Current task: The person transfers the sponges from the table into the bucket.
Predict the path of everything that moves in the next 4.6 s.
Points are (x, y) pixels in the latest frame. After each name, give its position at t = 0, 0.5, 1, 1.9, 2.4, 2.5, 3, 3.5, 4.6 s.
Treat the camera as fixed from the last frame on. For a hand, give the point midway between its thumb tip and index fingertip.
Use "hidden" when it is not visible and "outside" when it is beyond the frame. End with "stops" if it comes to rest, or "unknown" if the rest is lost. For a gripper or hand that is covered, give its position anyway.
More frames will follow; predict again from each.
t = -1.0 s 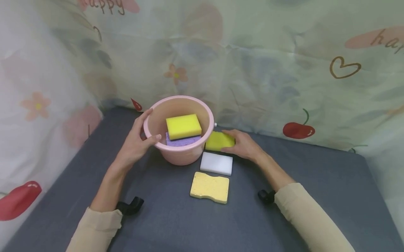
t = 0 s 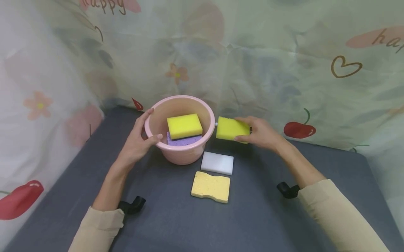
bright yellow rectangular sponge: (233, 130) (239, 119) (240, 112) (212, 117) (197, 119) (193, 120) (182, 125) (181, 130) (181, 135)
right hand: (234, 129) (240, 120) (241, 113) (214, 118) (200, 118) (197, 119) (186, 124) (184, 130) (190, 132)

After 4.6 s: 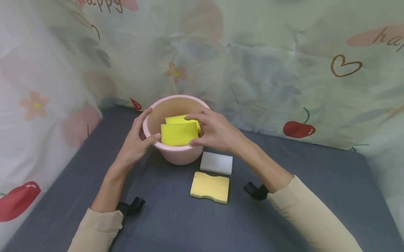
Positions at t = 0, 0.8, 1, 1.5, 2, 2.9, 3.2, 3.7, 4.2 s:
white rectangular sponge: (217, 163) (217, 163) (217, 163) (217, 163) (217, 163) (215, 163) (216, 162) (224, 157) (227, 151)
right hand: (189, 132) (212, 138) (217, 141) (222, 153) (224, 160) (215, 163) (214, 161) (223, 157) (227, 152)

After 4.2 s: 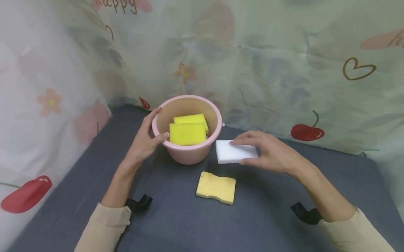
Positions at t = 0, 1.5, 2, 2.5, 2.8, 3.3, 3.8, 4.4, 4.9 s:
white rectangular sponge: (237, 151) (220, 115) (207, 110) (196, 106) (192, 109) (187, 110) (185, 114) (189, 116) (189, 116)
right hand: (234, 153) (218, 118) (206, 113) (196, 108) (193, 110) (189, 112) (187, 115) (192, 117) (202, 126)

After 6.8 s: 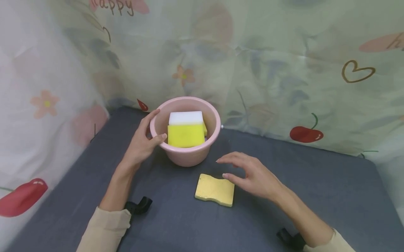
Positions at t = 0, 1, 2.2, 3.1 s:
pale yellow wavy sponge: (215, 190) (215, 189) (213, 191) (210, 176)
right hand: (220, 169) (219, 188) (215, 189) (212, 177)

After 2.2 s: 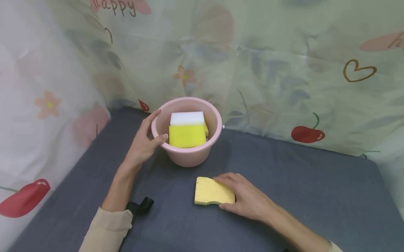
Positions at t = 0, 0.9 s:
pale yellow wavy sponge: (215, 191) (212, 176)
right hand: (216, 189) (213, 176)

